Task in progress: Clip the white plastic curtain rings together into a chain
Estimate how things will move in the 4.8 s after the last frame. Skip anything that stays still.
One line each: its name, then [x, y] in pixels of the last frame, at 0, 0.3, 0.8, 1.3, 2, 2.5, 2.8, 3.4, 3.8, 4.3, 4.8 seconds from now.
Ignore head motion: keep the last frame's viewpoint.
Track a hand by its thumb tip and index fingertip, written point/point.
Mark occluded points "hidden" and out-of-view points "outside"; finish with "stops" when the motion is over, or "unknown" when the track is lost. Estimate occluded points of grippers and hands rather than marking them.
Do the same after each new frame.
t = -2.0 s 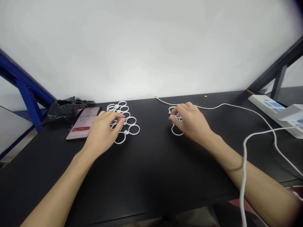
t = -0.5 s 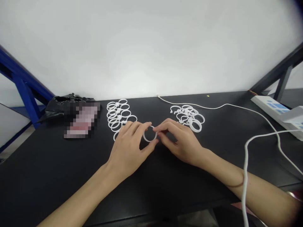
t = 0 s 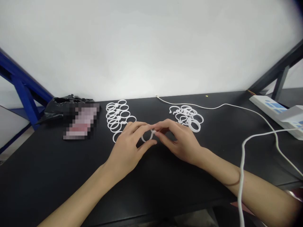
white plastic curtain ring: [147, 134] [148, 135] [127, 128] [117, 131] stops
white plastic curtain ring: [175, 110] [175, 110] [175, 110] [175, 110] [175, 110] [175, 108] [161, 115] [150, 131] [149, 133] stops
left hand: [153, 138]/[154, 129] [153, 139]/[152, 129] [135, 129]/[130, 122] [127, 131]/[119, 125] [125, 123]/[119, 122] [136, 128]/[135, 129] [142, 131]/[144, 120] [146, 136]/[147, 135] [149, 140]/[148, 139] [151, 141]/[148, 140] [153, 140]/[150, 140]
right hand: [156, 135]/[154, 128] [156, 136]/[153, 133] [160, 127]/[158, 119] [162, 125]/[160, 118] [184, 108]/[181, 108] [174, 113]/[173, 112] [165, 122]/[160, 120] [158, 130]/[151, 128] [156, 133]/[154, 131] [158, 134]/[153, 134] [154, 132]/[154, 130]

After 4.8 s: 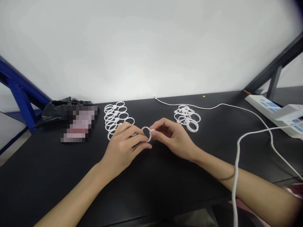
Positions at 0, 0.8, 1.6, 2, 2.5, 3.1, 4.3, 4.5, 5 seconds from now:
white plastic curtain ring: [145, 134] [118, 105] [121, 106] stops
white plastic curtain ring: [176, 131] [176, 131] [176, 131] [176, 131] [163, 134] [149, 132] [147, 136] [148, 135] [144, 130]
left hand: [151, 142]/[148, 141] [97, 106]/[104, 115] [99, 106]/[106, 115] [106, 109]/[110, 119] [141, 132]/[138, 137] [144, 131]/[145, 135] [148, 139]/[149, 128] [148, 139]/[147, 128] [148, 136]/[143, 126]
right hand: [152, 134]/[151, 131] [118, 104]/[117, 107] [136, 101]/[134, 101] [165, 121]/[172, 121] [160, 126]/[160, 127] [157, 129]/[153, 123] [154, 137]/[147, 134] [153, 137]/[151, 131] [152, 138]/[149, 136]

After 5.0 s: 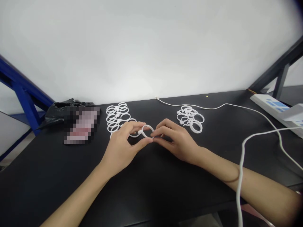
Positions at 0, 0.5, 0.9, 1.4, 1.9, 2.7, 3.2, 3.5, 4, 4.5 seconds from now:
white plastic curtain ring: [147, 131] [134, 117] [124, 111] stops
white plastic curtain ring: hidden hidden hidden hidden [183, 116] [174, 116] [157, 135] [155, 137] [148, 136] [150, 137]
right hand: [155, 140]/[152, 137] [140, 120]/[139, 121] [128, 114]/[129, 115] [137, 112]/[133, 111] [179, 113]/[180, 111] [174, 110]/[174, 113] [159, 132]/[163, 135] [161, 131]/[158, 128] [160, 139]/[149, 132] [160, 136]/[153, 135]

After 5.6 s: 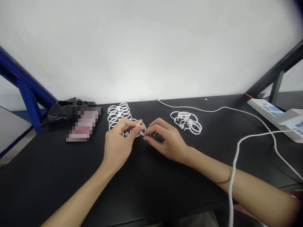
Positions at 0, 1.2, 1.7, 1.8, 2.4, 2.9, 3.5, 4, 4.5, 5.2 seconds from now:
white plastic curtain ring: [140, 129] [127, 120] stops
white plastic curtain ring: hidden hidden hidden hidden hidden [180, 119] [173, 132] [162, 136] [160, 129] [153, 132]
white plastic curtain ring: hidden hidden hidden hidden [183, 116] [185, 113] [177, 122] [170, 128] [165, 134] hidden
left hand: [143, 125]/[138, 128] [96, 106]/[106, 114] [101, 108]/[110, 115] [104, 109]/[112, 116] [110, 111]/[116, 118] [114, 113]/[120, 121] [129, 121]/[131, 128] [164, 139]/[160, 138] [156, 129]/[154, 129] [152, 124]/[151, 129]
right hand: [146, 137]/[145, 136] [131, 123]/[132, 123] [166, 115]/[165, 112] [176, 115]/[175, 109] [184, 114]/[180, 111] [186, 109]/[182, 105] [176, 114]/[171, 115] [168, 120]/[163, 119] [164, 127]/[158, 126] [163, 134]/[157, 125]

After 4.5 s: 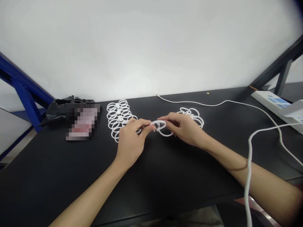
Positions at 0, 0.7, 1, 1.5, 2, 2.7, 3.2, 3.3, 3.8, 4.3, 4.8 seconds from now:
white plastic curtain ring: [159, 124] [151, 127] [150, 128] [163, 132] [156, 126] [153, 138] [151, 137] [152, 135] [143, 123] [132, 126] [130, 125]
white plastic curtain ring: [165, 129] hidden hidden hidden hidden hidden hidden hidden hidden [174, 121] [174, 121]
left hand: [154, 125]/[153, 125] [150, 119]/[149, 125] [151, 122]/[147, 133] [154, 128]/[156, 128] [151, 126]/[153, 128] [150, 130]/[153, 130] [150, 129]/[152, 131] [150, 129]/[152, 130] [138, 119]/[138, 122] [98, 102]/[108, 106] [104, 104]/[112, 111]
right hand: [163, 122]/[158, 122] [162, 130]/[155, 120] [161, 134]/[151, 129] [157, 126]/[161, 131] [158, 128]/[158, 122] [160, 133]/[152, 131] [158, 131]/[154, 131] [158, 129]/[154, 126] [148, 123]/[146, 126] [135, 130]/[135, 130] [134, 127]/[133, 128]

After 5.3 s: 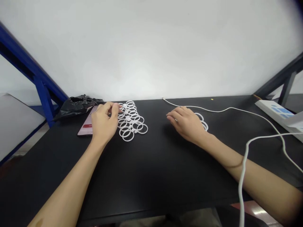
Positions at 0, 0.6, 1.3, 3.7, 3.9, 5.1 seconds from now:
white plastic curtain ring: [180, 124] [179, 123] [166, 134] [122, 105] stops
white plastic curtain ring: hidden hidden [189, 118] [189, 118] [189, 118] [172, 132]
left hand: [117, 105]/[122, 110] [151, 126]/[156, 126] [168, 138]/[165, 127] [126, 102]/[120, 102] [125, 99]/[121, 101] [165, 130]/[167, 125]
right hand: [168, 118]/[167, 117] [176, 124]/[174, 125] [172, 132]/[171, 129] [170, 131]/[166, 127] [188, 110]/[183, 108] [174, 127]/[175, 135]

